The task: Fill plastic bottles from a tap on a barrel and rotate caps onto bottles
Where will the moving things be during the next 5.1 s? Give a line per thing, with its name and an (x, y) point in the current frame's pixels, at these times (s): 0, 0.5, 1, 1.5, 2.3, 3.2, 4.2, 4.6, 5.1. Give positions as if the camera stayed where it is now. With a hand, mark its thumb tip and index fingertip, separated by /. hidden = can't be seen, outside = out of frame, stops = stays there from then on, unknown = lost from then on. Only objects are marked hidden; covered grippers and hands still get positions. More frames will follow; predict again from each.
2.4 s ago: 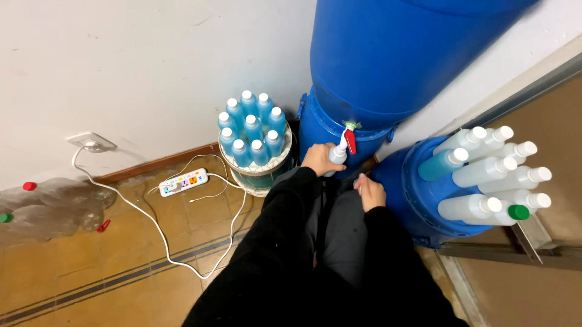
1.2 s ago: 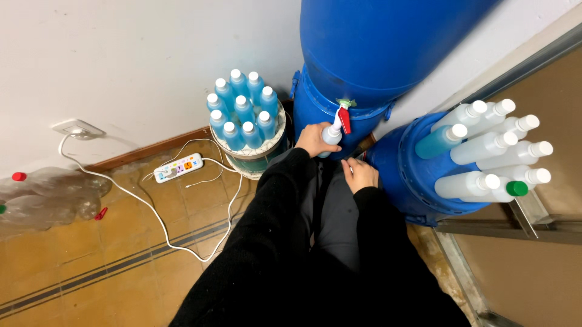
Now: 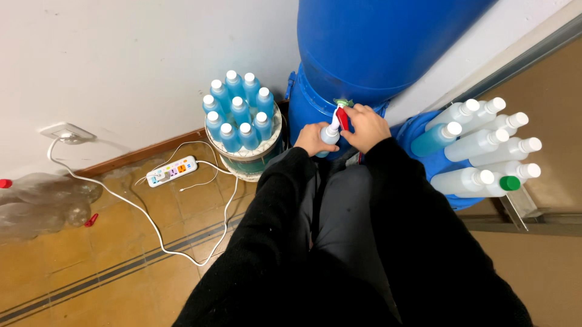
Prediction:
right hand: (342, 135)/(343, 109) (341, 130)/(350, 119) (341, 130)/(348, 113) (342, 132)/(348, 115) (344, 132)/(351, 115) (343, 131)/(349, 114) stops

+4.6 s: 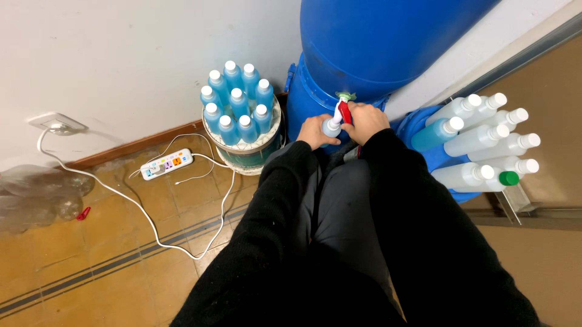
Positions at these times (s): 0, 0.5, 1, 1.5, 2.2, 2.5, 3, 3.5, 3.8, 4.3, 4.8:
translucent plastic bottle: (330, 131) (329, 131) (331, 131) (331, 132) (320, 141) (330, 151) (347, 183) (377, 187) (384, 190) (436, 168) (439, 158)
white bottle cap: hidden hidden hidden hidden (359, 153) (343, 145) (362, 179) (397, 182) (410, 194) (464, 164) (463, 149)
left hand: (341, 144)/(335, 121) (340, 144)/(335, 121) (340, 144)/(335, 121) (340, 145)/(336, 122) (326, 157)/(328, 134) (337, 170)/(339, 144) (354, 201)/(361, 179) (393, 211)/(389, 187) (393, 214)/(408, 188) (451, 189)/(459, 154) (398, 204)/(400, 179)
right hand: (344, 126)/(350, 104) (344, 127)/(349, 105) (346, 126)/(350, 106) (361, 117)/(348, 101) (355, 155)/(348, 142) (339, 151)/(337, 137) (363, 182)/(351, 175) (382, 197)/(397, 173) (408, 196)/(403, 178) (457, 171)/(465, 154) (454, 154)/(466, 144)

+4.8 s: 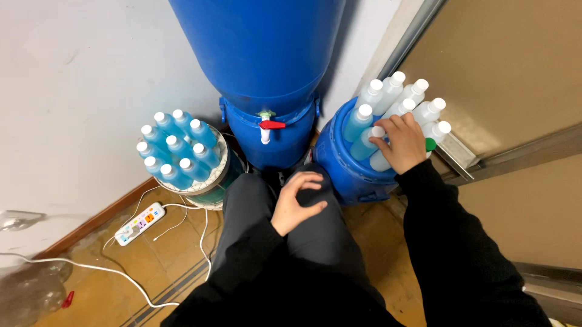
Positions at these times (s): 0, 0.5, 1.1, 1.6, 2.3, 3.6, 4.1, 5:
translucent plastic bottle: (382, 161) (389, 158) (312, 206) (263, 250) (254, 228) (257, 155) stops
white bottle cap: hidden hidden (324, 199) (273, 230) (287, 211) hidden hidden (288, 171)
left hand: (327, 202)/(322, 178) (350, 224)/(348, 196) (333, 221)/(324, 190) (286, 259)/(288, 245) (248, 229)/(288, 231) (271, 161)/(257, 147) stops
right hand: (370, 139)/(377, 127) (394, 157)/(404, 146) (316, 206)/(322, 191) (253, 230)/(259, 217) (293, 222)/(279, 224) (263, 137)/(281, 130) (259, 136)/(275, 141) (288, 177)/(287, 169)

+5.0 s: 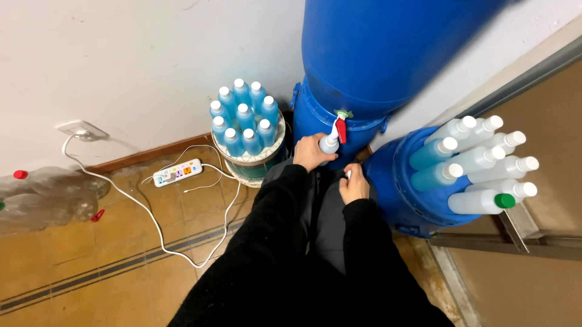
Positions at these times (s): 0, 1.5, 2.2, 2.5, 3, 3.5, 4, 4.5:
white bottle cap: (348, 174) (340, 181) (341, 181) (342, 180) (343, 180) (343, 180) (344, 179) hidden
right hand: (344, 179)/(347, 171) (333, 180)/(340, 184) (331, 176)/(341, 185) (338, 172)/(342, 178) stops

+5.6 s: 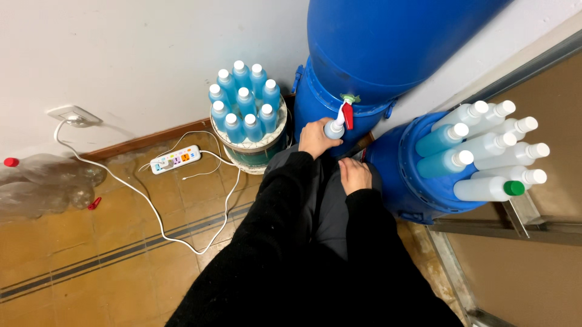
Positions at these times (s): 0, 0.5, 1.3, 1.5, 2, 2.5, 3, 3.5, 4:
translucent plastic bottle: (334, 131) (335, 133) (339, 134) (339, 134) (336, 142) (344, 160) (351, 172) (358, 174) (362, 198)
white bottle cap: hidden (360, 134) (363, 124) (362, 129) (359, 143) (356, 156) (367, 166) (373, 170) (381, 199)
left hand: (342, 143)/(335, 122) (344, 144)/(337, 124) (345, 146)/(338, 125) (345, 146)/(338, 125) (337, 156)/(337, 135) (348, 177)/(356, 152) (360, 189)/(360, 169) (364, 193)/(372, 169) (373, 219)/(382, 193)
right hand: (338, 162)/(341, 163) (342, 130)/(354, 113) (351, 134)/(355, 111) (364, 127)/(355, 106) (377, 133)/(372, 120) (350, 161)/(352, 148) (367, 172)/(360, 165) (372, 172)/(390, 172) (377, 207)/(376, 190)

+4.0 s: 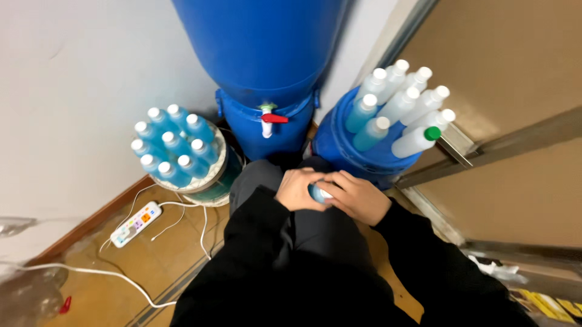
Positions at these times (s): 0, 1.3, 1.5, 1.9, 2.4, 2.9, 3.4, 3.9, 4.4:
translucent plastic bottle: (318, 192) (389, 143) stops
translucent plastic bottle: (413, 143) (413, 143) (420, 151) (350, 193) (272, 178) (245, 161) (248, 171) (254, 179) (252, 205)
white bottle cap: (326, 191) (404, 133) stops
green bottle cap: (432, 134) (432, 134) (440, 145) (369, 185) (277, 167) (250, 148) (243, 166) (249, 175) (270, 181)
left hand: (329, 210)/(328, 183) (288, 178)/(298, 185) (290, 173)/(298, 163) (294, 185)/(295, 211) (237, 179)/(251, 189) (232, 172)/(237, 185) (271, 179)/(256, 159) (269, 191)/(259, 169) (262, 221)/(270, 208)
right hand: (324, 199)/(318, 185) (419, 144)/(434, 127) (427, 151)/(438, 142) (354, 186)/(367, 177) (271, 173)/(280, 163) (248, 155)/(252, 143) (241, 170)/(245, 160) (244, 180)/(256, 167) (266, 190)/(262, 180)

